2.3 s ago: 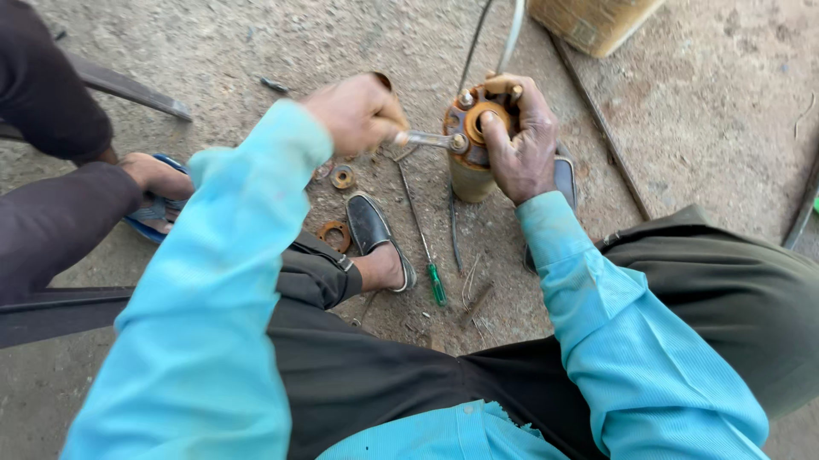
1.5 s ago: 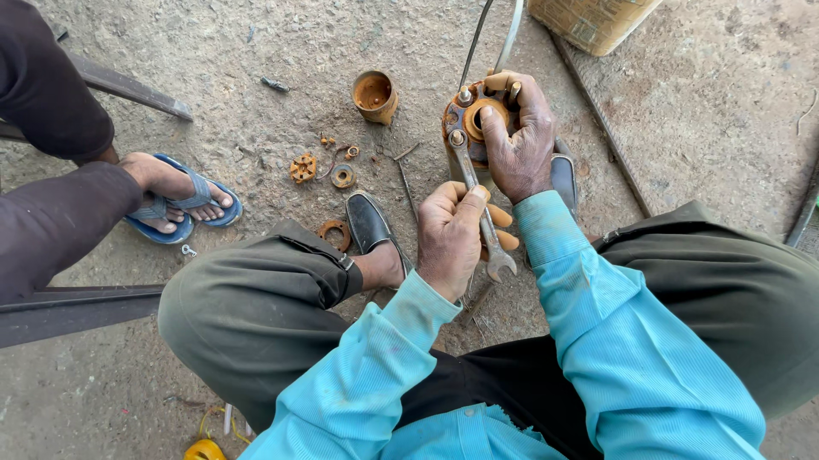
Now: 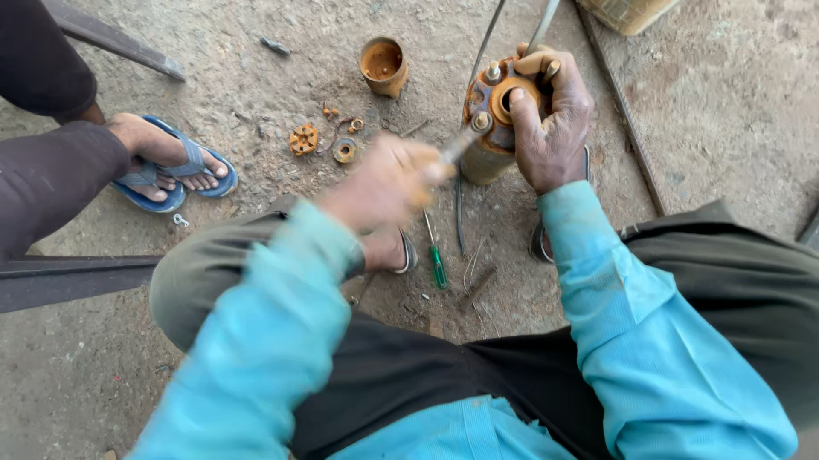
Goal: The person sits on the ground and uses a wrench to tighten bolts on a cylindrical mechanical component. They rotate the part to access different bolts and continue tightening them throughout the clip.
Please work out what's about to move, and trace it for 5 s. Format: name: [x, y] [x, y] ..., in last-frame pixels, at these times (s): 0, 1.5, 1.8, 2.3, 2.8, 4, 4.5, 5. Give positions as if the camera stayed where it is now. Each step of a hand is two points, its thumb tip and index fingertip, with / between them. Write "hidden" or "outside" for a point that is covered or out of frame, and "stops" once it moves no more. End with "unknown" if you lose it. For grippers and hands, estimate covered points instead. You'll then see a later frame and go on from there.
steel combination wrench: [433, 170] [397, 126] [420, 106] [502, 194] [467, 185] [517, 188] [400, 134] [450, 189]
left hand: [476, 157]/[476, 173] [424, 131]/[433, 130] [417, 117]/[419, 136] [500, 176]/[509, 186] [488, 158]/[496, 165] [509, 173]/[519, 183] [420, 136]/[428, 140] [444, 192]/[454, 200]

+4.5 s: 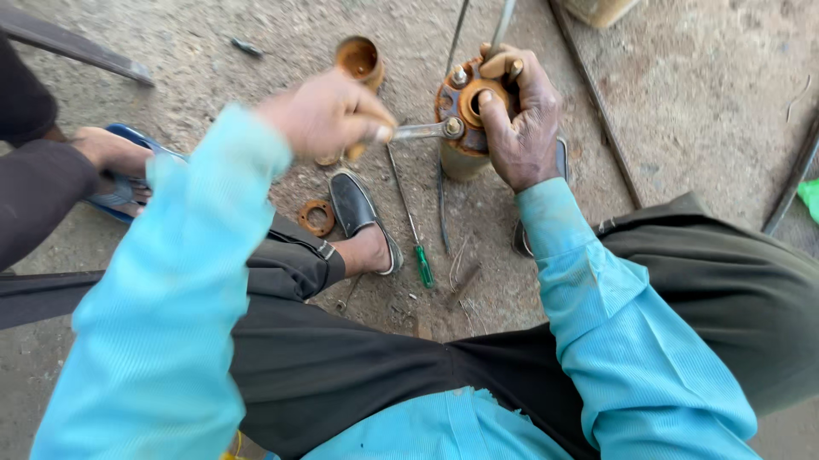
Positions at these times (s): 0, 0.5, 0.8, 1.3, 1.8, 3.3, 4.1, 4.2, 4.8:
steel combination wrench: [381, 135] [433, 188] [473, 191] [449, 188] [390, 101] [386, 140] [488, 188] [475, 190] [383, 143]
left hand: [401, 137]/[410, 140] [427, 192]/[437, 199] [471, 177]/[481, 182] [449, 179]/[467, 168] [383, 97]/[390, 120] [390, 142]/[397, 154] [481, 170]/[496, 172] [473, 180]/[489, 180] [396, 144]/[412, 148]
right hand: [491, 94]/[489, 72] [498, 83]/[494, 57] [498, 85]/[495, 65] [496, 88]/[494, 70] [496, 78]/[493, 57] [488, 82]/[486, 59] [500, 85]/[495, 59] [496, 84]/[494, 62] [492, 85]/[492, 60]

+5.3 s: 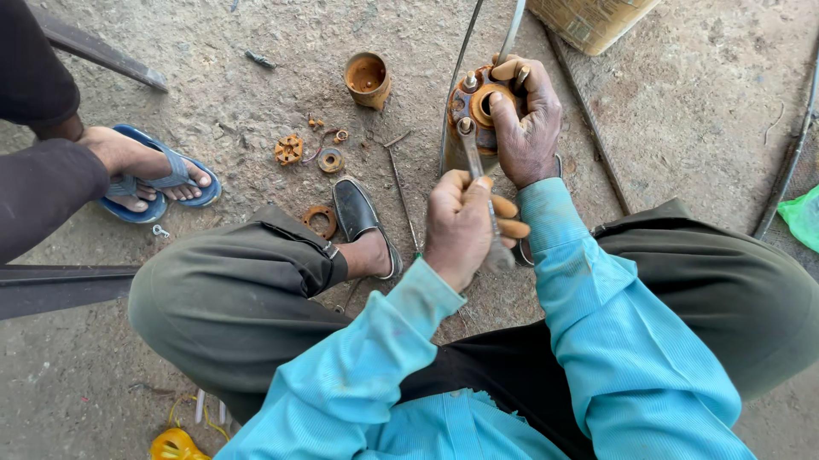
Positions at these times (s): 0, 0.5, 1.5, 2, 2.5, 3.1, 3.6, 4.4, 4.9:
steel combination wrench: [484, 194] [425, 176] [493, 191] [390, 116] [461, 193] [395, 162] [395, 137] [417, 225] [376, 213]
rusty cylindrical pump motor with cable: [481, 123] [479, 125] [481, 124] [474, 122] [479, 123] [474, 130] [470, 134] [472, 227] [443, 239]
left hand: [484, 172]/[491, 184] [466, 148]/[479, 152] [489, 174]/[497, 186] [396, 116]/[391, 127] [463, 178]/[472, 189] [420, 164]/[434, 166] [453, 121]/[427, 95] [477, 223]/[452, 196] [436, 219]/[439, 184]
right hand: [502, 96]/[500, 76] [494, 97]/[493, 80] [499, 98]/[498, 80] [494, 89]/[490, 70] [497, 96]/[496, 80] [487, 101]/[486, 83] [481, 71]/[482, 46] [450, 205]/[458, 150] [435, 215]/[477, 200]

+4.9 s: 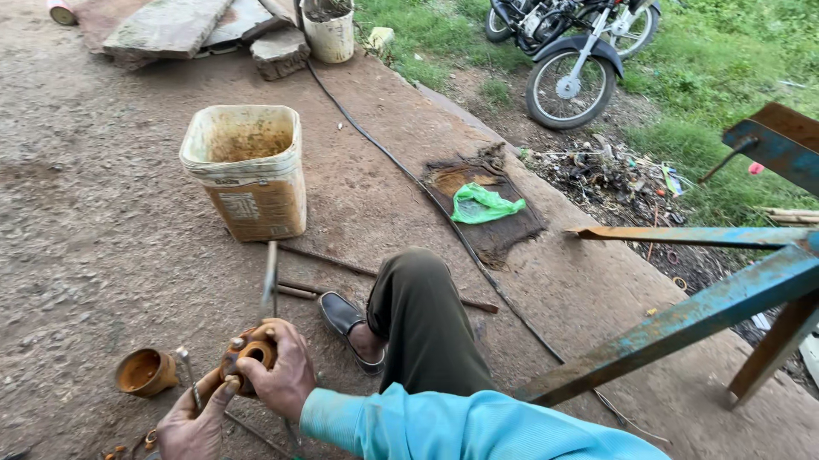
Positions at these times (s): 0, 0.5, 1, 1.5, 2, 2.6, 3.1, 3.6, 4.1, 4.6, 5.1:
steel combination wrench: [196, 399] [249, 426] [224, 430] [312, 409] [303, 411] [288, 420] [220, 365] [227, 349] [234, 333] [246, 387] [260, 453]
rusty cylindrical pump motor with cable: [256, 367] [295, 384] [279, 381] [272, 366] [276, 357] [275, 363] [303, 368] [312, 368] [316, 412] [276, 390] [256, 373]
left hand: [241, 361]/[229, 344] [284, 372]/[263, 377] [231, 396]/[243, 400] [304, 392]/[322, 395] [297, 377]/[306, 382] [286, 407]/[301, 417] [241, 350]/[240, 361] [248, 253]/[259, 272] [217, 316]/[239, 326] [111, 292]/[134, 310] [247, 437]/[275, 432]
right hand: [235, 357]/[255, 328] [264, 375]/[245, 342] [245, 356]/[234, 333] [264, 329]/[256, 319] [269, 334]/[262, 324] [271, 338]/[265, 327] [317, 338]/[301, 326] [325, 344]/[311, 332] [344, 409]/[338, 401] [273, 371]/[257, 359] [252, 349]/[252, 339]

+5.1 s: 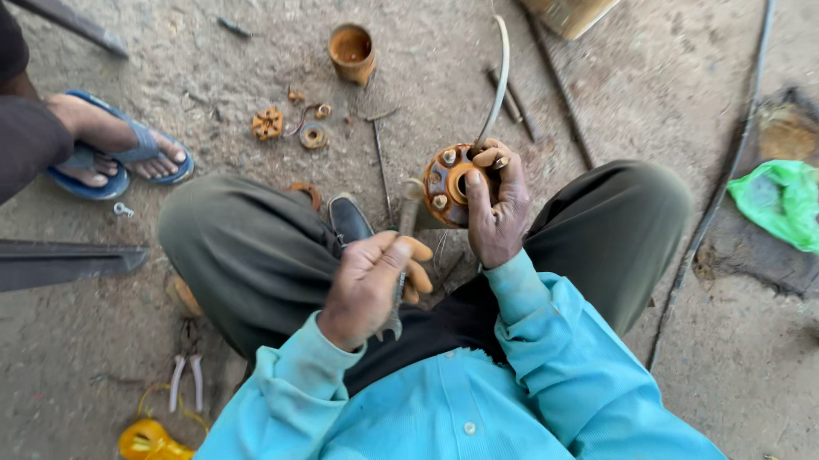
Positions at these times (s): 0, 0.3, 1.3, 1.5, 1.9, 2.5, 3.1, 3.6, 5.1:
steel combination wrench: [401, 258] [428, 281] [398, 263] [432, 280] [469, 272] [373, 251] [430, 275] [362, 219] [450, 273]
rusty cylindrical pump motor with cable: [452, 188] [436, 193] [443, 192] [434, 198] stops
left hand: [403, 237]/[423, 252] [429, 261]/[449, 276] [408, 256]/[418, 274] [437, 257]/[454, 271] [458, 244]/[475, 252] [422, 240]/[417, 260] [429, 257]/[442, 271] [377, 221]/[379, 226] [444, 244]/[459, 256]
right hand: [470, 163]/[477, 152] [460, 172]/[460, 159] [460, 166]/[463, 153] [458, 170]/[460, 160] [457, 172]/[461, 162] [451, 179]/[455, 171] [453, 170]/[455, 160] stops

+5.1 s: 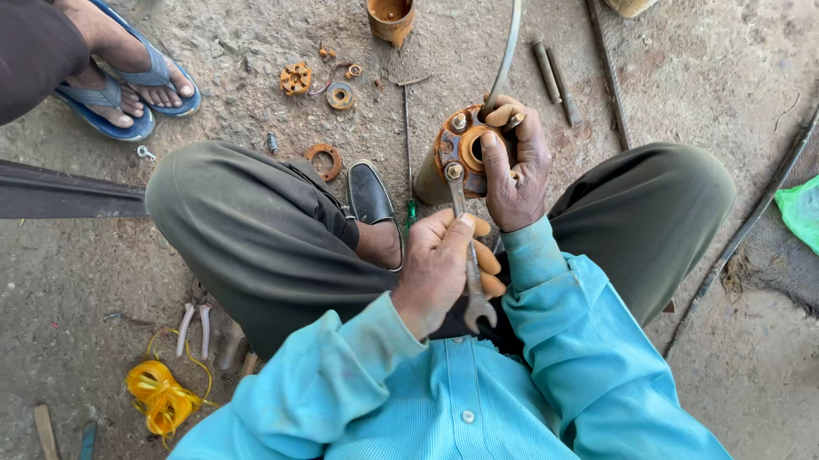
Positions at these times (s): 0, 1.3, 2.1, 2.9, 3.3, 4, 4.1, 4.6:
steel combination wrench: [467, 245] [398, 187] [381, 190] [405, 213] [432, 235] [394, 177] [411, 191] [453, 236]
left hand: [464, 214]/[478, 229] [405, 189]/[409, 205] [402, 189]/[401, 199] [436, 193]/[441, 208] [438, 217]/[446, 235] [400, 173]/[399, 188] [417, 195]/[419, 213] [474, 195]/[487, 213]

